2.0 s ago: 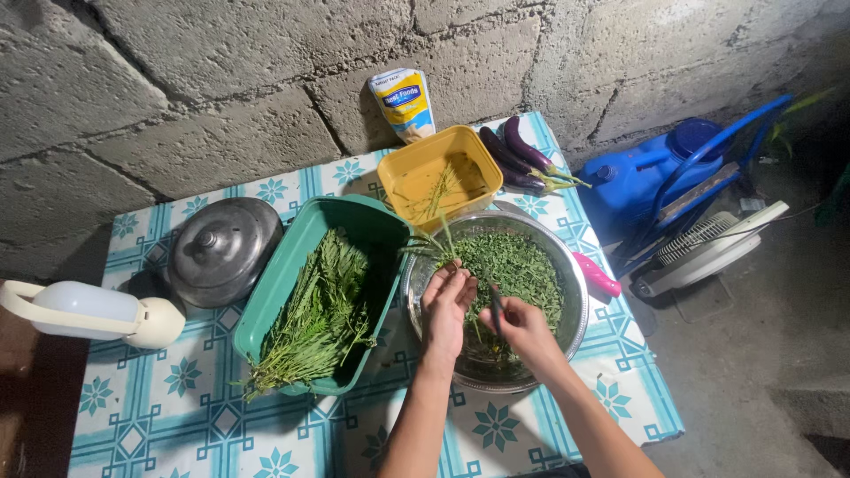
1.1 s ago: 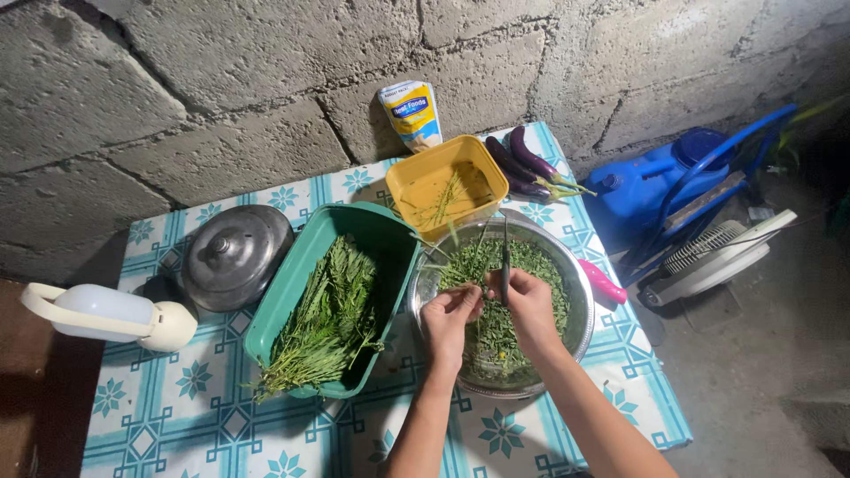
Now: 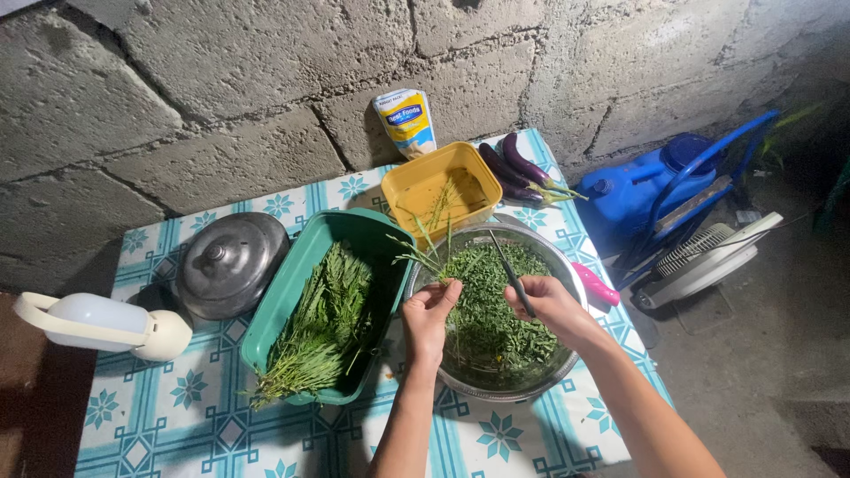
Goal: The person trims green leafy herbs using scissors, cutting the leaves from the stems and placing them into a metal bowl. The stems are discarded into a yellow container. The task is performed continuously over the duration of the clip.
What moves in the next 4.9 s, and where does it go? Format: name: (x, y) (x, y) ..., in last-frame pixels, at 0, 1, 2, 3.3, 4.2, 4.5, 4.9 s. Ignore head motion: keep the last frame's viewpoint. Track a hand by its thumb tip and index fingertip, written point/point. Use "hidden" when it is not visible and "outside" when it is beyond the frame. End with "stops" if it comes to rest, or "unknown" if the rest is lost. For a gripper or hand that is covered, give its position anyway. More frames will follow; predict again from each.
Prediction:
black-handled scissors: (511, 276) (509, 280) (508, 285) (510, 290) (501, 299) stops
right hand: (504, 292)/(514, 304) (503, 298)/(511, 310) (502, 302)/(513, 316) (503, 305)/(515, 319) (492, 310)/(505, 324) (492, 318)/(507, 333) (493, 316)/(507, 332)

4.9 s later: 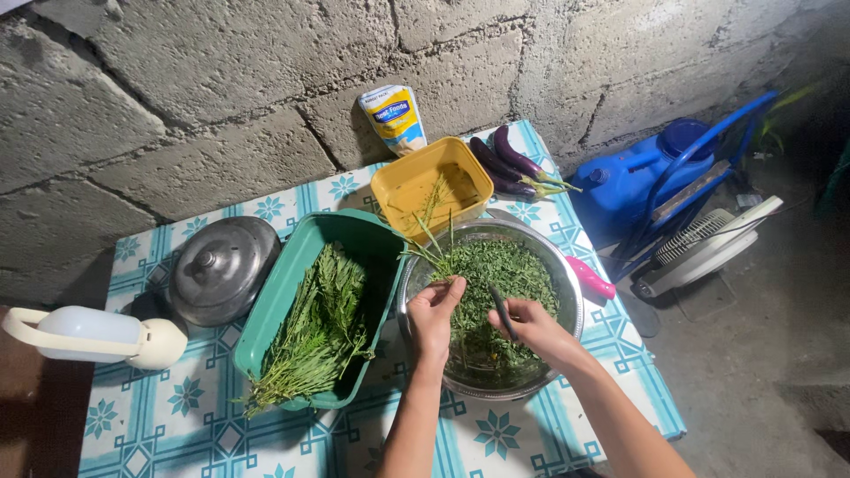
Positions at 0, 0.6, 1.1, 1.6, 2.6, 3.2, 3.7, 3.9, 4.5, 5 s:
black-handled scissors: (498, 301) (495, 305) (490, 304) (487, 309) (485, 310) (490, 318) (509, 288) (504, 279) (501, 282) (500, 293)
right hand: (488, 314)/(503, 329) (486, 320)/(498, 332) (483, 322)/(499, 334) (480, 326)/(498, 336) (470, 323)/(474, 332) (476, 331)/(475, 328) (496, 299)/(507, 311) (496, 298)/(506, 310) (493, 301)/(502, 312) (488, 307)/(499, 320)

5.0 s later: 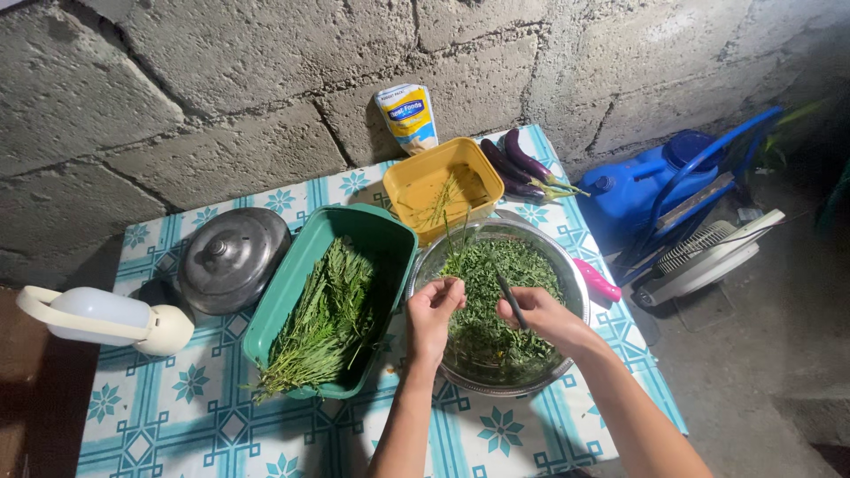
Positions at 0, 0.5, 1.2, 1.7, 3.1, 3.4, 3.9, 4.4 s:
black-handled scissors: (507, 292) (508, 297) (507, 287) (507, 294) (492, 301) (500, 306) stops
right hand: (496, 306)/(506, 319) (500, 312)/(506, 322) (501, 306)/(507, 316) (497, 309)/(505, 319) (485, 318)/(499, 329) (489, 319)/(503, 334) (492, 315)/(512, 330) (488, 321)/(504, 335)

